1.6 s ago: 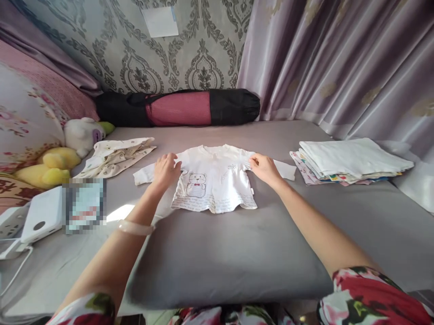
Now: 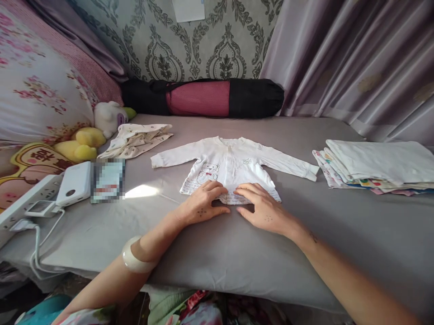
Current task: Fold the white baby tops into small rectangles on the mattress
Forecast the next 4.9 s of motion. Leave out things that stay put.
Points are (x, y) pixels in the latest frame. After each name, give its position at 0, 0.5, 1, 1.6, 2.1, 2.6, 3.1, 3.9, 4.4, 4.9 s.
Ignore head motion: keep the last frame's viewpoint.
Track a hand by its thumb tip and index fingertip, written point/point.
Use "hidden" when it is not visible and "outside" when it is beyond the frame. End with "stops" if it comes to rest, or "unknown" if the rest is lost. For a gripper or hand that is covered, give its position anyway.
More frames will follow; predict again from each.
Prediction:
left hand: (229, 209)/(230, 192) (224, 191)/(221, 196) (227, 191)/(228, 191) (232, 204)/(239, 198) (202, 164)/(203, 168) (200, 158)/(197, 161) (196, 156)/(194, 156) (219, 166)/(215, 156) (225, 159)/(218, 160) (258, 157)/(258, 151)
right hand: (241, 204)/(233, 194) (243, 186)/(245, 197) unknown

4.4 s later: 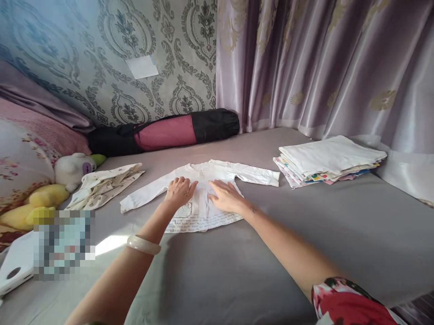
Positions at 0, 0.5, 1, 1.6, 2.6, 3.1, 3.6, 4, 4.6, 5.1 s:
left hand: (196, 185)/(191, 186) (227, 175)/(227, 169) (227, 174)/(227, 167) (234, 175)/(227, 165) unknown
right hand: (210, 193)/(209, 182) (269, 173)/(269, 170) (265, 163)/(268, 165) (254, 139)/(253, 138) (228, 147)/(228, 148) (214, 155)/(216, 157) (197, 165)/(198, 167) (196, 171)/(191, 173) (204, 172)/(212, 166) (232, 161)/(231, 163)

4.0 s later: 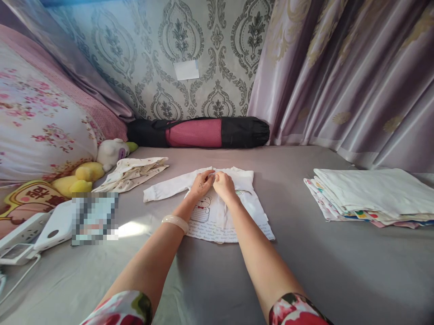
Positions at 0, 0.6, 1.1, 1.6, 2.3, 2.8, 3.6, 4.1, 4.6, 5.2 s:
left hand: (212, 176)/(216, 173) (210, 180)/(214, 177) (211, 178)/(215, 178) (210, 178)/(214, 177) (219, 181)/(220, 175) (220, 182)/(219, 174) (217, 178)/(213, 170) (217, 179)/(212, 171) (207, 206)/(204, 194) (204, 207)/(200, 195)
right hand: (218, 177)/(213, 178) (225, 179)/(234, 174) (257, 173)/(255, 175) (252, 172)/(251, 171) (234, 174)/(240, 167) (230, 176)/(238, 171) (233, 173)/(239, 168) (225, 177)/(231, 170) (208, 178)/(211, 170) (203, 177)/(207, 171)

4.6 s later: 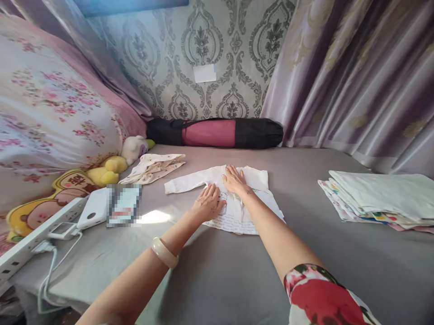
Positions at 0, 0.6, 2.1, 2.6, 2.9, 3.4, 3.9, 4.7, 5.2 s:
left hand: (224, 202)/(220, 190) (221, 202)/(216, 191) (173, 186)/(165, 191) (176, 185)/(171, 187) (173, 168)/(169, 166) (208, 149)/(202, 150) (219, 158)/(216, 160) (225, 164)/(224, 162) (233, 177)/(230, 170)
right hand: (224, 175)/(226, 168) (219, 174)/(221, 169) (210, 177)/(213, 171) (210, 177)/(213, 171) (209, 177)/(213, 170) (210, 177)/(211, 171) (240, 171)/(235, 165) (257, 171)/(249, 173) (236, 181)/(236, 173)

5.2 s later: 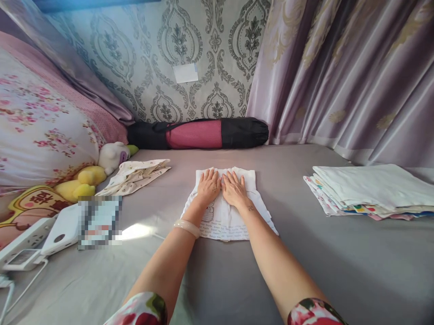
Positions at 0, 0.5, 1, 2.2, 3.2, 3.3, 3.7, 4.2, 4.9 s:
left hand: (220, 179)/(217, 172) (214, 178)/(209, 173) (212, 179)/(207, 171) (224, 184)/(223, 176) (215, 216)/(215, 201) (217, 224)/(217, 206) (218, 230)/(218, 212) (187, 209)/(185, 201) (192, 217)/(190, 207)
right hand: (223, 183)/(223, 175) (225, 182)/(227, 174) (226, 182)/(230, 174) (229, 180)/(228, 174) (227, 216)/(223, 200) (224, 222)/(221, 204) (223, 230)/(219, 211) (264, 201)/(260, 195) (261, 220)/(260, 211)

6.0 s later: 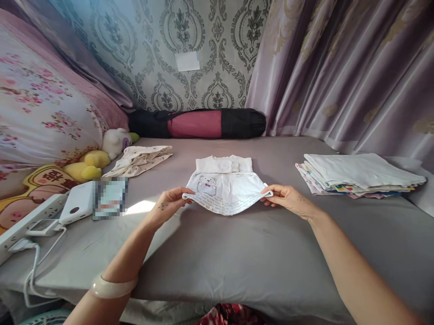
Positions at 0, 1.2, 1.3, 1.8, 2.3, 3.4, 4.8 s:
white baby top with bear print: (225, 185) (224, 168) stops
left hand: (192, 199)/(195, 195) (200, 171)/(201, 163) (200, 170)/(201, 162) (203, 169)/(200, 155) (210, 170)/(210, 166) (222, 164)/(220, 161) (198, 166)/(196, 164)
right hand: (265, 196)/(261, 195) (248, 178)/(247, 164) (248, 177)/(247, 164) (245, 175)/(252, 157) (247, 172)/(247, 166) (228, 165)/(226, 159) (252, 164)/(253, 161)

